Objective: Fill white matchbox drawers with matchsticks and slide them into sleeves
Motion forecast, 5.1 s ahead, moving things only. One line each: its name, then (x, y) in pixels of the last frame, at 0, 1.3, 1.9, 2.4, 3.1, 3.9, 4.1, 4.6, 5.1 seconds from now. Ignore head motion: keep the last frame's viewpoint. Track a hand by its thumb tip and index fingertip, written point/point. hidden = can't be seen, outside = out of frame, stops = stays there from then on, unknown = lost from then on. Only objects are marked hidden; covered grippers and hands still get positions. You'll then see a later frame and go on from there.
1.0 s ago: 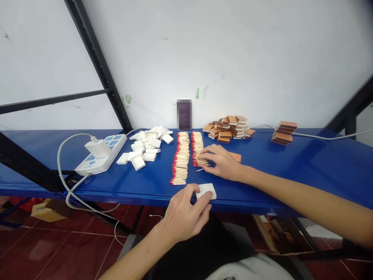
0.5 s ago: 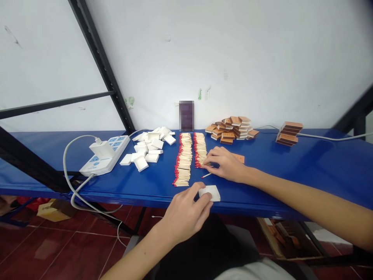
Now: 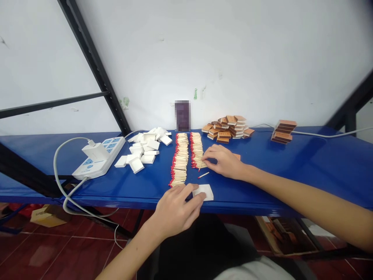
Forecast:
right hand: (205, 161)/(202, 162) (204, 165)/(202, 165) (207, 172)/(207, 174) (206, 176)/(207, 177) (207, 169)/(207, 171) (204, 172)/(203, 173) (204, 173)/(205, 174) (207, 171)/(209, 174) (206, 167)/(205, 168)

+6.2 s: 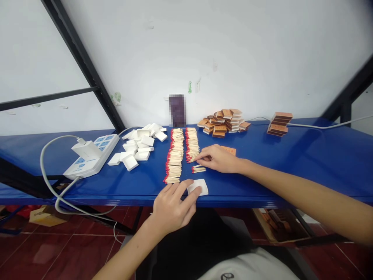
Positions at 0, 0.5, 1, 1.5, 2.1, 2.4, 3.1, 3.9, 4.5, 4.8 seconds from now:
right hand: (198, 161)/(194, 164) (198, 161)/(192, 163) (199, 161)/(199, 166) (200, 162)/(201, 166) (201, 161)/(197, 164) (201, 161)/(198, 164) (200, 162)/(200, 166) (196, 169)/(199, 167) stops

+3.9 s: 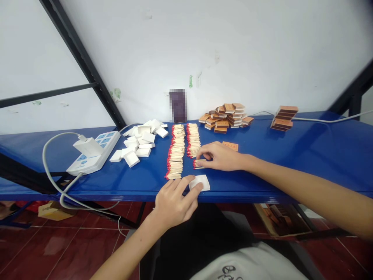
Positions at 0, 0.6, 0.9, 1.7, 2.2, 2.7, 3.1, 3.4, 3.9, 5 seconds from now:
right hand: (197, 164)/(201, 163) (198, 164)/(200, 163) (198, 164)/(200, 164) (199, 159)/(200, 163) (199, 159)/(201, 164) (200, 169)/(199, 166) (200, 167)/(203, 168) (202, 168)/(207, 170) (206, 169)/(210, 170) (208, 170)/(210, 166)

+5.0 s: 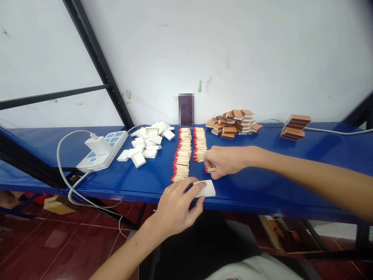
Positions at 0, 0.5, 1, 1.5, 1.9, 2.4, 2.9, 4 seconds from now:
bunch of red-tipped matchsticks: (210, 169) (211, 169) (204, 186) (204, 191) (204, 192) (205, 193) (208, 196) (208, 197)
left hand: (201, 197)/(207, 187) (201, 197)/(202, 180) (200, 196)/(196, 182) (201, 197)/(198, 184) (201, 196)/(202, 187) (200, 196)/(204, 190) (205, 200)/(208, 193) (205, 201)/(208, 195)
right hand: (215, 176)/(217, 172) (216, 176)/(220, 172) (212, 194)/(218, 188) (208, 191)/(216, 195) (211, 186)/(208, 192) (207, 160)/(206, 163) (207, 161)/(205, 164) (207, 167)/(205, 169)

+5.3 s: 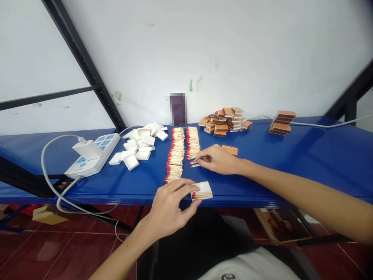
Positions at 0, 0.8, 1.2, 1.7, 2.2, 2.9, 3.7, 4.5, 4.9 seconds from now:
right hand: (200, 161)/(200, 166) (200, 163)/(201, 167) (201, 161)/(195, 163) (200, 161)/(192, 161) (200, 161)/(202, 168) (202, 158)/(194, 158) (201, 161)/(198, 166) (198, 160)/(199, 166) (199, 160)/(194, 162)

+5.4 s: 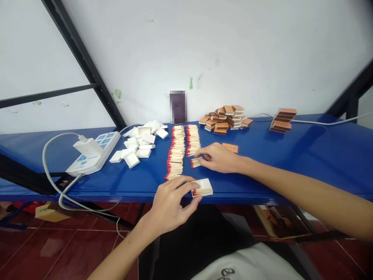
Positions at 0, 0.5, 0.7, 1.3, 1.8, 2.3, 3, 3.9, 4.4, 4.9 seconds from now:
bunch of red-tipped matchsticks: (197, 163) (197, 163) (198, 163) (198, 167) (198, 165) (201, 165) (205, 158) (193, 184) (195, 184) (198, 186)
left hand: (198, 196)/(201, 190) (195, 195)/(194, 178) (195, 195)/(194, 178) (196, 196)/(195, 178) (195, 195)/(195, 177) (196, 194)/(193, 175) (194, 192)/(192, 173) (194, 192)/(188, 179) (195, 192)/(193, 177) (195, 194)/(201, 184)
right hand: (200, 160)/(194, 160) (200, 167)/(195, 160) (200, 166)/(196, 164) (204, 165)/(202, 167) (205, 163)/(202, 165) (208, 167)/(209, 168) (212, 161)/(216, 161) (203, 188)/(209, 189) (198, 185)/(207, 187) (210, 165)/(206, 166)

